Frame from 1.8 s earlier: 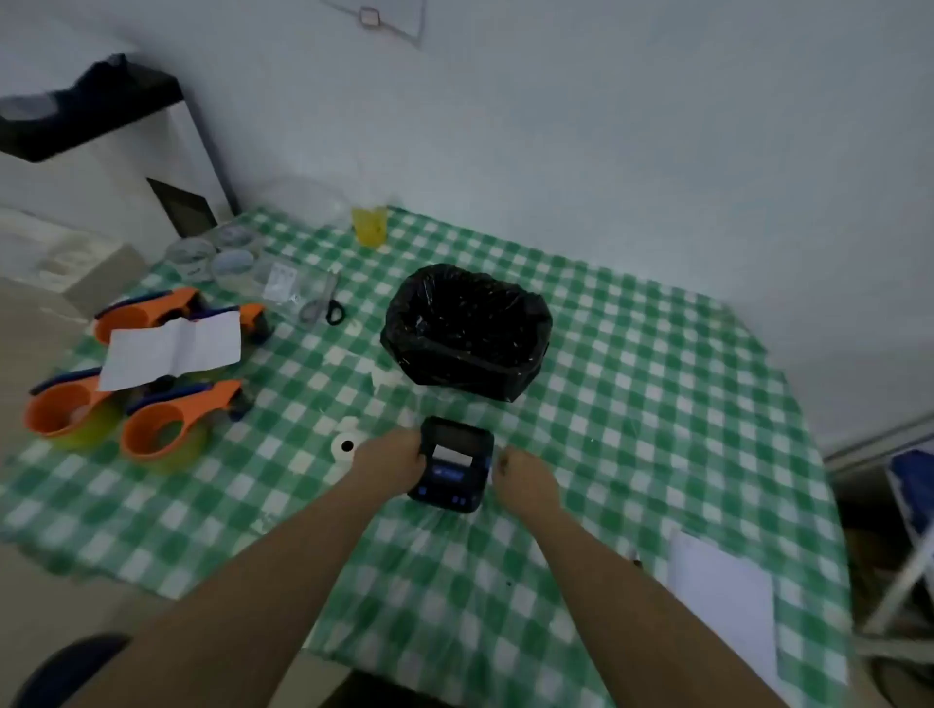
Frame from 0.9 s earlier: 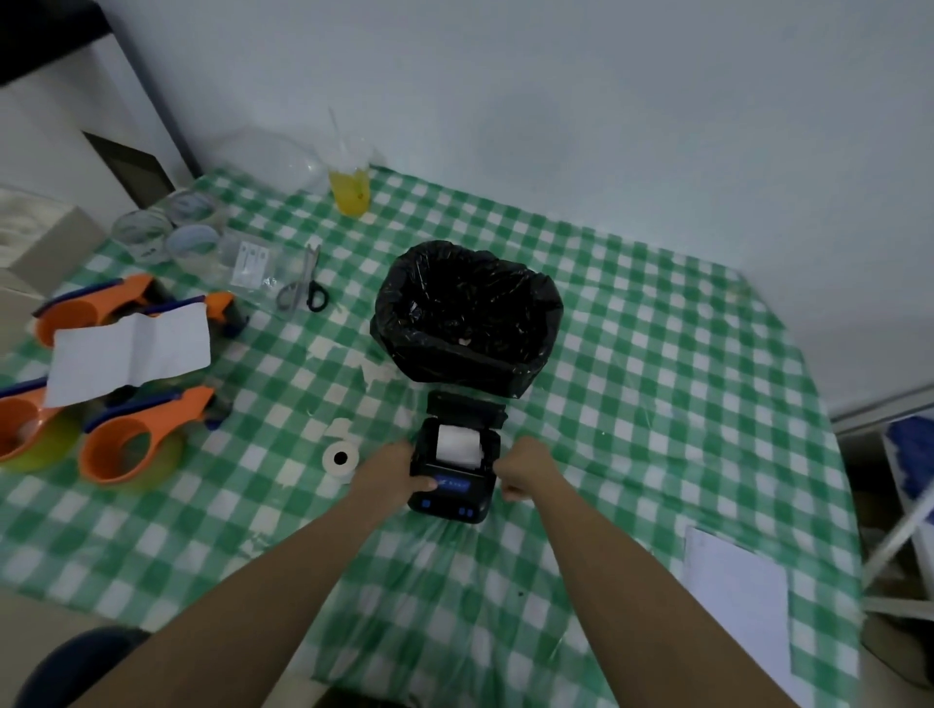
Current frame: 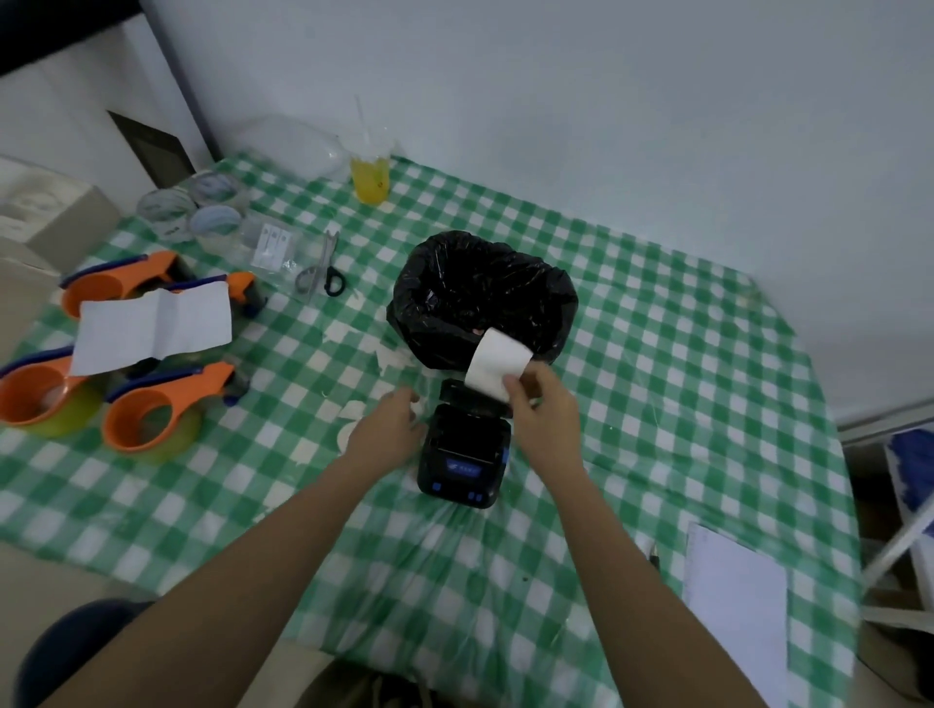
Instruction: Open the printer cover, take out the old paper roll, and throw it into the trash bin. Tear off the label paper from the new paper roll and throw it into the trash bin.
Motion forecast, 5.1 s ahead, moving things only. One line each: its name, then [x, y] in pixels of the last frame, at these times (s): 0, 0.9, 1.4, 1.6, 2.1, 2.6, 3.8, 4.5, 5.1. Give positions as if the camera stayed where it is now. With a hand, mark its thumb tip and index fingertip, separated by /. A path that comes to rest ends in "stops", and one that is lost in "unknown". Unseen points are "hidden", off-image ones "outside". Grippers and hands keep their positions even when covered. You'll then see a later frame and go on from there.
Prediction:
small white paper roll: [498, 363] [479, 314] stops
full white paper roll: [347, 436] [355, 431] [456, 406] [469, 395] [489, 379] [489, 376] [487, 368] [502, 358] [501, 332]
red-bordered label sticker: hidden hidden hidden [475, 378] [493, 369] [487, 377] [489, 364] [503, 352] [500, 322]
left hand: [423, 423]/[413, 396] [357, 453]/[364, 420] [447, 424]/[458, 376] [451, 369]/[462, 356] [476, 348]/[486, 364] [487, 345]/[487, 353] [486, 323]/[479, 353] [498, 307]/[482, 346] [488, 282]/[493, 322]
right hand: [509, 377]/[509, 382] [459, 417]/[446, 394] [468, 395]/[463, 389] [475, 397]/[483, 378] [506, 373]/[497, 358] [500, 353]/[486, 345] [502, 341]/[501, 347] [530, 334]/[519, 343] [514, 345]/[513, 307]

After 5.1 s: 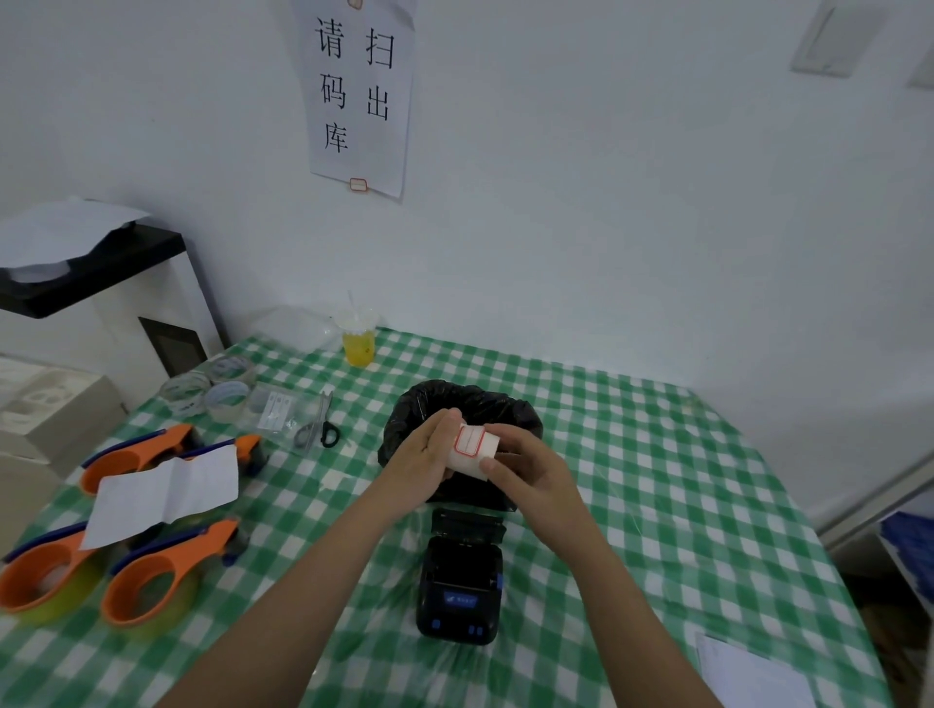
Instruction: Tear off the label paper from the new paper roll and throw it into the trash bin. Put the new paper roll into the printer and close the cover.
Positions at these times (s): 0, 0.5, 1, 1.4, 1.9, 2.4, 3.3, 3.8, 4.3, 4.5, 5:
full white paper roll: [473, 451] [479, 437] [482, 442] [480, 452] [483, 464] [513, 452] [489, 488] [474, 563] [468, 565] stops
red-bordered label sticker: [468, 441] [484, 414] [487, 413] [486, 420] [463, 414] [465, 412] [459, 443] [456, 460] stops
left hand: [458, 414]/[466, 445] [471, 413]/[463, 391] [482, 424]/[477, 430] [472, 423]/[474, 427] [451, 403]/[454, 417] [470, 402]/[457, 412] [488, 492]/[490, 469] [473, 573]/[470, 546] [456, 569]/[467, 553] [457, 563]/[466, 556] [438, 533]/[443, 534]
right hand: [483, 459]/[479, 430] [494, 432]/[484, 418] [498, 428]/[491, 418] [498, 435]/[489, 428] [498, 453]/[494, 444] [525, 441]/[527, 438] [505, 487]/[503, 473] [481, 578]/[483, 547] [483, 570]/[477, 547] [483, 582]/[479, 563] [479, 570]/[477, 572]

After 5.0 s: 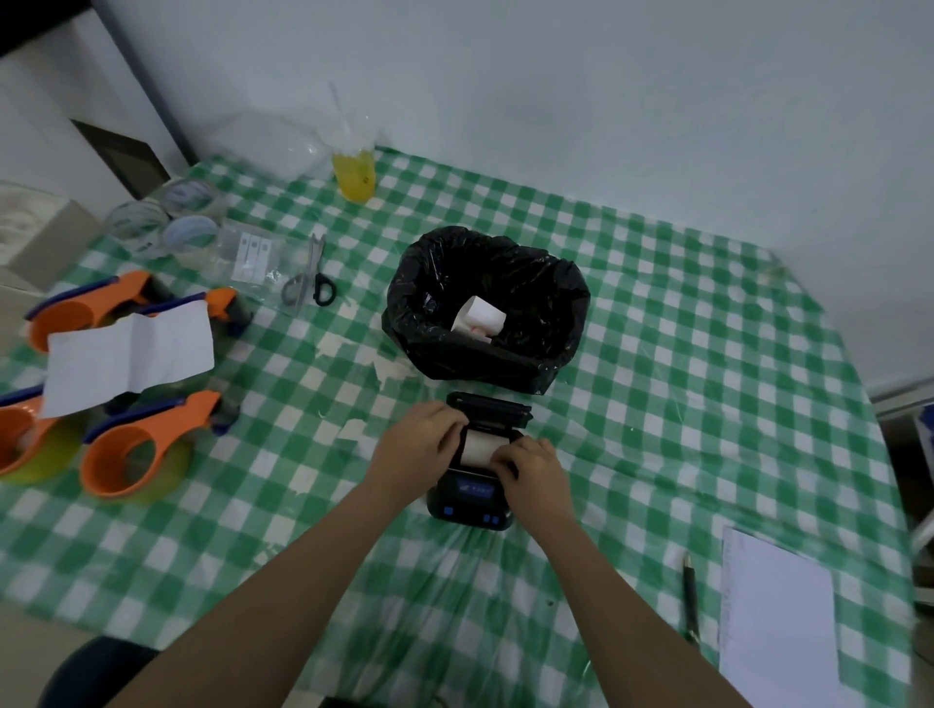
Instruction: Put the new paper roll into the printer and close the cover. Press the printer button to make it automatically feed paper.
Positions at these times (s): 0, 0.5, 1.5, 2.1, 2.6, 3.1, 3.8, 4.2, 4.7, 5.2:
full white paper roll: [483, 450] [484, 452] [481, 469] stops
left hand: [454, 425]/[459, 423] [447, 424]/[473, 401] [441, 453]/[463, 438] [455, 451]/[454, 439] [449, 451]/[452, 444] [445, 516]/[436, 460] [447, 511]/[446, 462] [445, 512]/[448, 466] stops
right hand: [498, 460]/[496, 460] [499, 466]/[496, 467] [520, 453]/[527, 464] [507, 470]/[541, 470] [510, 471]/[533, 470] [534, 516]/[529, 519] [531, 522]/[520, 521] [532, 523]/[521, 517] [530, 523]/[525, 511] [525, 532]/[519, 509]

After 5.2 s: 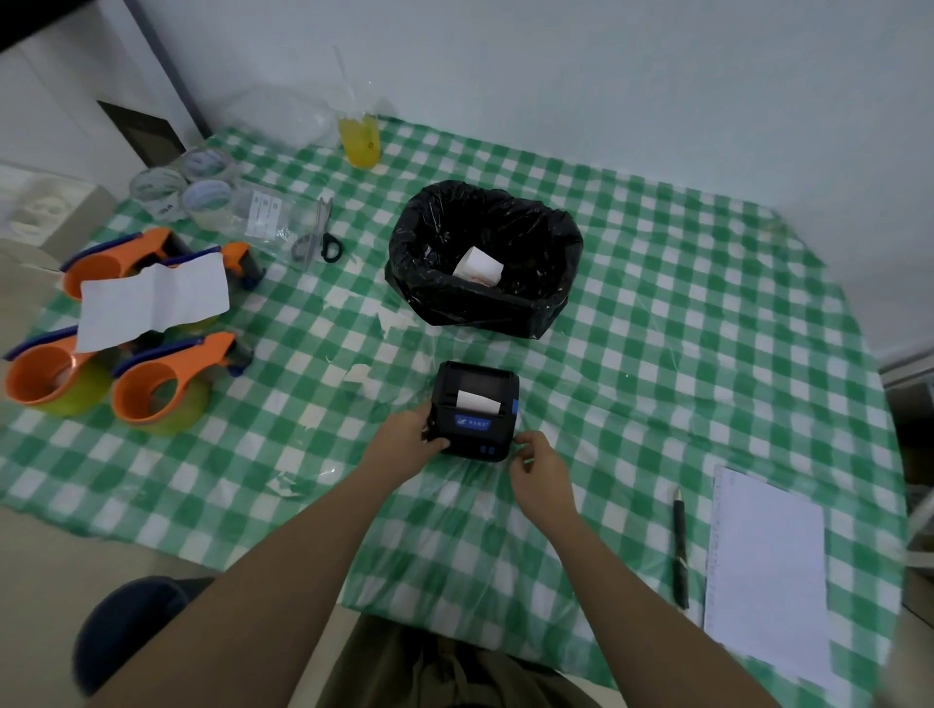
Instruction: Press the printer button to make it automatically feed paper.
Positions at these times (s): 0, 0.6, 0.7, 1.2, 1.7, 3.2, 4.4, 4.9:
left hand: [444, 441]/[444, 405] [445, 440]/[445, 405] [444, 441]/[444, 405] [444, 440]/[444, 407] [444, 440]/[442, 410] [422, 429]/[432, 396] [423, 430]/[423, 403] [424, 431]/[424, 407]
right hand: [518, 459]/[514, 441] [514, 458]/[513, 433] [512, 457]/[514, 430] [513, 458]/[512, 428] [510, 459]/[517, 429] [492, 448]/[514, 411] stops

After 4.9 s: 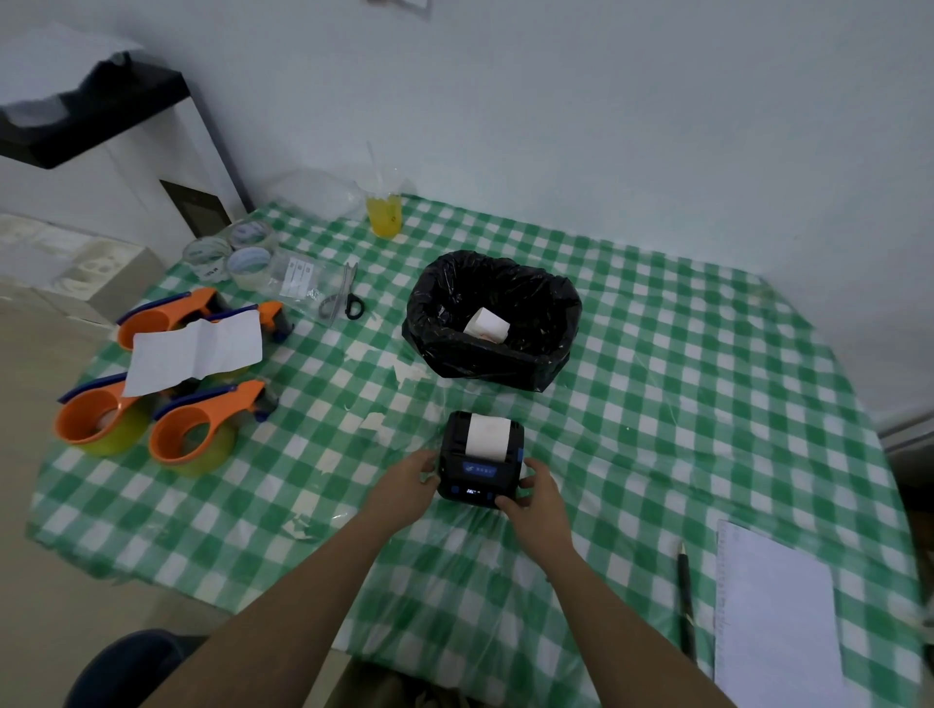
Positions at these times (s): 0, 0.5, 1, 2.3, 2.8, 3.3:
left hand: [434, 476]/[434, 453] [435, 471]/[440, 452] [430, 468]/[435, 451] [430, 458]/[436, 445] [430, 453]/[434, 439] [434, 449]/[437, 436]
right hand: [498, 496]/[520, 461] [497, 494]/[526, 461] [505, 486]/[526, 464] [510, 479]/[533, 458] [509, 474]/[530, 453] [511, 470]/[531, 451]

